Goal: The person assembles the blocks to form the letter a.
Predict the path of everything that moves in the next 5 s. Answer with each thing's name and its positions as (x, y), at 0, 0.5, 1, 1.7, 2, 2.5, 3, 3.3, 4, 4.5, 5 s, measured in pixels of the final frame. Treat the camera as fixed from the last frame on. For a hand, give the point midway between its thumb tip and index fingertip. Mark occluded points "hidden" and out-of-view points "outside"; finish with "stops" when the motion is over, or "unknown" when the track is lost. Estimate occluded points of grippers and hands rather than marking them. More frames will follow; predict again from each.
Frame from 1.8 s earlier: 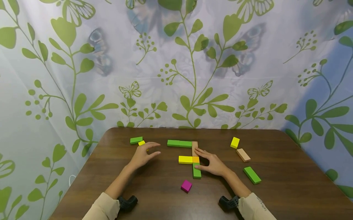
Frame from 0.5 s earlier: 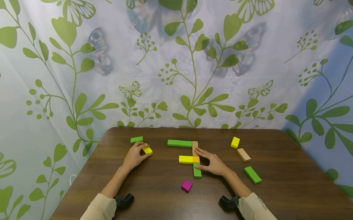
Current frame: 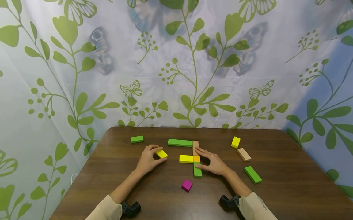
yellow rectangular block: (162, 154) (166, 157) (166, 159) (170, 158) stops
left hand: (166, 154) (171, 158) (167, 158) (171, 159) (173, 159) (174, 160) (173, 156) (170, 146) (182, 140) stops

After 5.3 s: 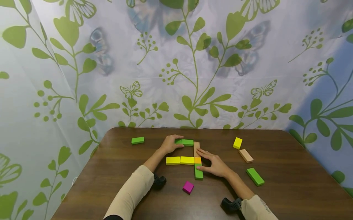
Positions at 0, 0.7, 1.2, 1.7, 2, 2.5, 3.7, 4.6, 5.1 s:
green rectangular block: (138, 141) (138, 141) (138, 141) (138, 141) (139, 139) (142, 140) (155, 162) (156, 167) (159, 168)
left hand: (186, 142) (174, 142) (175, 142) (158, 135) (145, 137) (145, 141) (157, 164) (160, 166) (163, 169)

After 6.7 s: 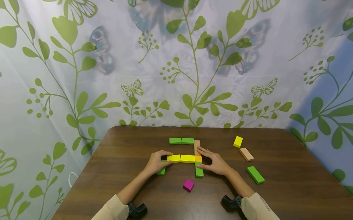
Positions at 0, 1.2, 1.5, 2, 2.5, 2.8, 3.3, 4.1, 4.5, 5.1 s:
magenta square block: (189, 185) (189, 185) (189, 185) (189, 185) (189, 185) (189, 185) (189, 185) (190, 189) (207, 189) (209, 187)
left hand: (175, 159) (166, 167) (165, 167) (164, 164) (164, 163) unknown

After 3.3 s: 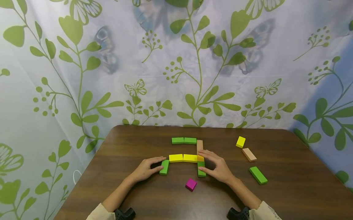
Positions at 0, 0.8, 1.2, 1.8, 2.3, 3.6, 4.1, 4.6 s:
magenta square block: (191, 185) (192, 188) (210, 189) stops
yellow rectangular block: (240, 142) (240, 142) (240, 142) (240, 142) (240, 142) (180, 186) (175, 191) (175, 190)
right hand: (201, 163) (194, 190) (211, 190) (228, 162) (246, 141) (182, 186) (178, 191) (177, 192)

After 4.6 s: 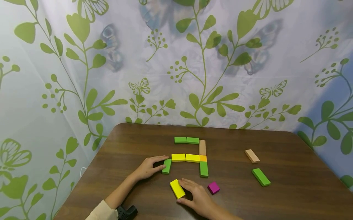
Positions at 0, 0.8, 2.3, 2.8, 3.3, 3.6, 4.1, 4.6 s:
yellow rectangular block: (177, 189) (172, 182) stops
right hand: (179, 191) (176, 185) (173, 185) (173, 185) (174, 186) (174, 185) (184, 187) (219, 165)

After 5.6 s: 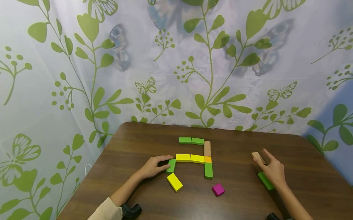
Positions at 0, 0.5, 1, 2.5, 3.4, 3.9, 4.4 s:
natural wood block: (258, 158) (257, 158) (253, 157) (194, 187) (192, 191) stops
right hand: (263, 154) (263, 160) (258, 159) (198, 188) (195, 194) stops

